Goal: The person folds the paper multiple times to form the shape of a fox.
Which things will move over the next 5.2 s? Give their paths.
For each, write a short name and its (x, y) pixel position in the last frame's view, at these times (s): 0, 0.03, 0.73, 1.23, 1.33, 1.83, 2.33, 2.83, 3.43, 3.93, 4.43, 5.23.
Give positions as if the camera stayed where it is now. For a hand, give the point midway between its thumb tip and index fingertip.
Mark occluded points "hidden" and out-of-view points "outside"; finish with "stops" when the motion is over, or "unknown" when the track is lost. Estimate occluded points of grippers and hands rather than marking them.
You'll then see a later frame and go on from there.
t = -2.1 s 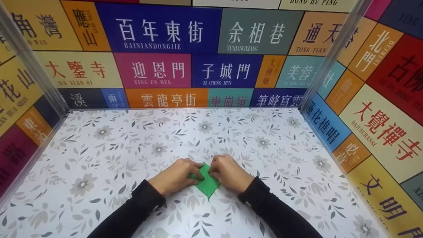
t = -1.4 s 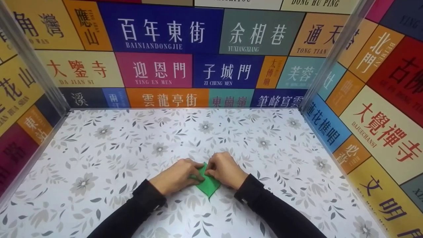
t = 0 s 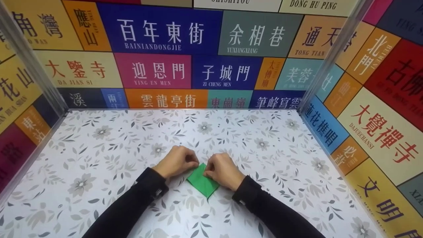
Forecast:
left hand: (203, 162) (203, 161) (206, 158) (204, 160) (204, 160) (200, 163) (197, 167) (201, 166) (202, 165) (197, 170) (191, 173) (190, 173)

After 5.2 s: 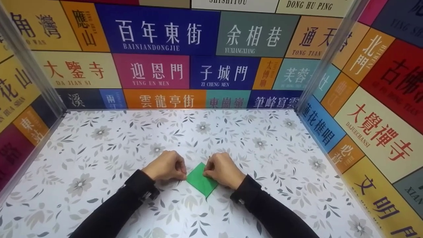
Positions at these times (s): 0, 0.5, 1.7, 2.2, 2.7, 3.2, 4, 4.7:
green folded paper: (202, 180) (202, 179) (203, 177) (203, 177) (203, 177) (203, 179) (203, 178) (202, 157)
left hand: (189, 173) (193, 169) (202, 168) (201, 169) (204, 167) (204, 170) (204, 166) (198, 148)
right hand: (208, 169) (208, 168) (215, 164) (219, 159) (221, 157) (224, 155) (223, 150) (221, 149)

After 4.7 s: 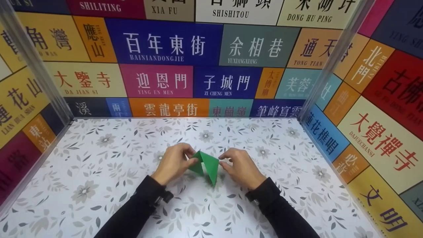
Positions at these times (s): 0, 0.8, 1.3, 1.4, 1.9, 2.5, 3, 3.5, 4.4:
green folded paper: (205, 165) (203, 153) (206, 159) (206, 160) (207, 169) (208, 171) (209, 169) stops
left hand: (201, 156) (200, 149) (206, 158) (205, 160) (206, 171) (209, 178) stops
right hand: (224, 157) (225, 156) (227, 155) (227, 155) (227, 155) (226, 157) (225, 160) (219, 169) (217, 176)

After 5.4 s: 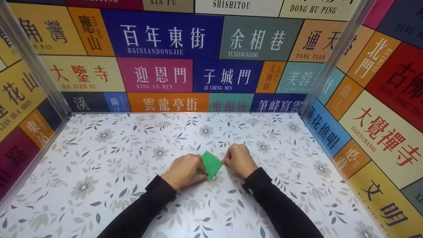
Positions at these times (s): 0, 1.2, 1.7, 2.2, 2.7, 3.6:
left hand: (211, 173) (209, 172) (208, 170) (194, 163) (191, 161) (182, 151)
right hand: (228, 158) (218, 169) (219, 169) (218, 170) (218, 168) (228, 159)

